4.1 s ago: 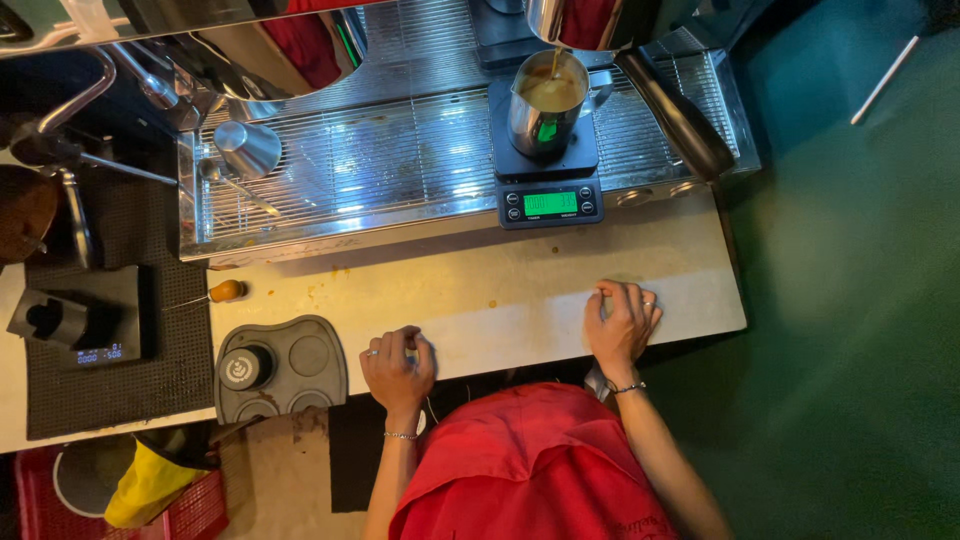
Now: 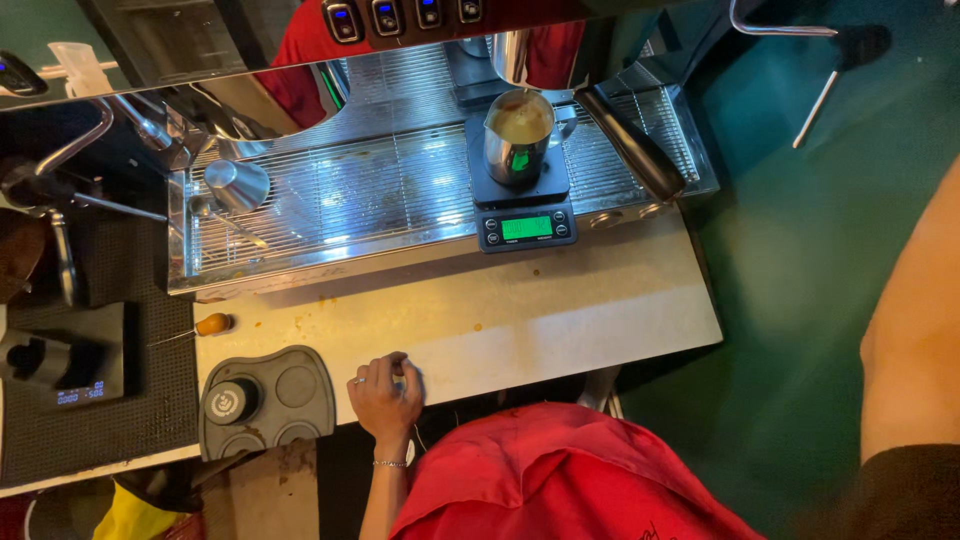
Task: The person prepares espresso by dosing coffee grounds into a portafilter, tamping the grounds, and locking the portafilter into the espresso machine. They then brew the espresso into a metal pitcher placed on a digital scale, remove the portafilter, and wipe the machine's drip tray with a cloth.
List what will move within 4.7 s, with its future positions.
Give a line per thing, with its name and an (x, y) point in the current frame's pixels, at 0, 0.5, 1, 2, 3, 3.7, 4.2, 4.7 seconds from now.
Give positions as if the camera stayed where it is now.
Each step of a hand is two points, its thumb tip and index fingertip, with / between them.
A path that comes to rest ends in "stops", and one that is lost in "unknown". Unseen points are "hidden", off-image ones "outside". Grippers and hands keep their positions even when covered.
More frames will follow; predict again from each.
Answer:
portafilter with black handle: (606, 117) (606, 117) (606, 117) (606, 117) (490, 114) (545, 175) (305, 396) (50, 526)
black digital scale with green display: (522, 193) (522, 193) (523, 200) (446, 205) (453, 219) stops
small metal pitcher: (518, 138) (518, 138) (518, 138) (431, 152) (429, 151) (429, 151) (429, 151) hidden
left hand: (401, 364)/(405, 360) (402, 361)/(403, 361) (448, 299)/(431, 270) (405, 273)/(383, 230) (354, 360)/(338, 330) (350, 383)/(335, 357) (234, 466)/(225, 455) (144, 500)/(94, 513)

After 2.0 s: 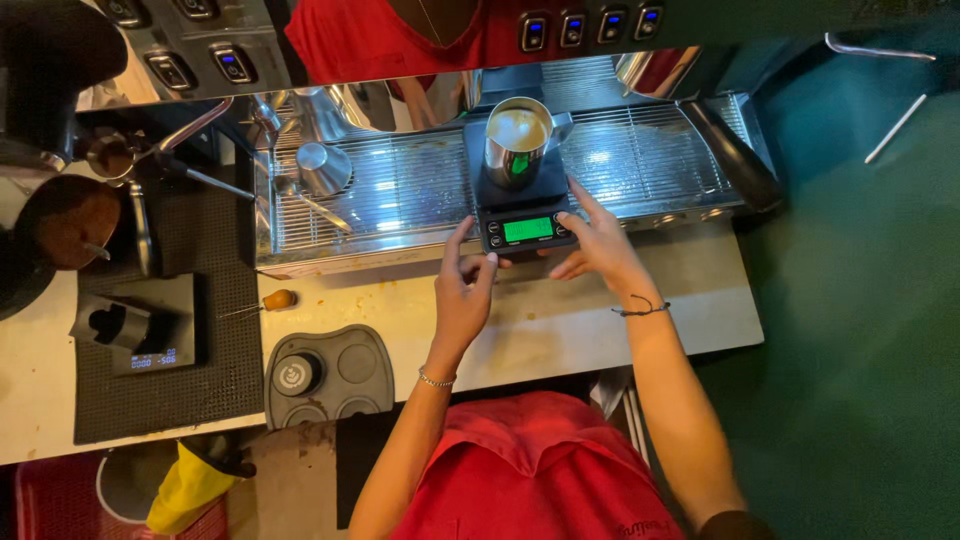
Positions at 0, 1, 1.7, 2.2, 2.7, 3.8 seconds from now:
portafilter with black handle: (705, 123) (606, 112) (644, 173) (416, 369) (161, 478) (185, 466)
yellow cloth: (192, 483) (192, 483) (192, 483) (192, 483) (196, 472) outside
left hand: (490, 259)/(470, 216) (431, 339)/(416, 310) (424, 361)/(410, 335) (306, 434)/(295, 423) (212, 462)/(166, 471) outside
right hand: (561, 217)/(568, 177) (584, 119)/(573, 114) (633, 212)/(620, 206) (437, 433)/(419, 407) (205, 529)/(174, 507) (219, 479)/(213, 462)

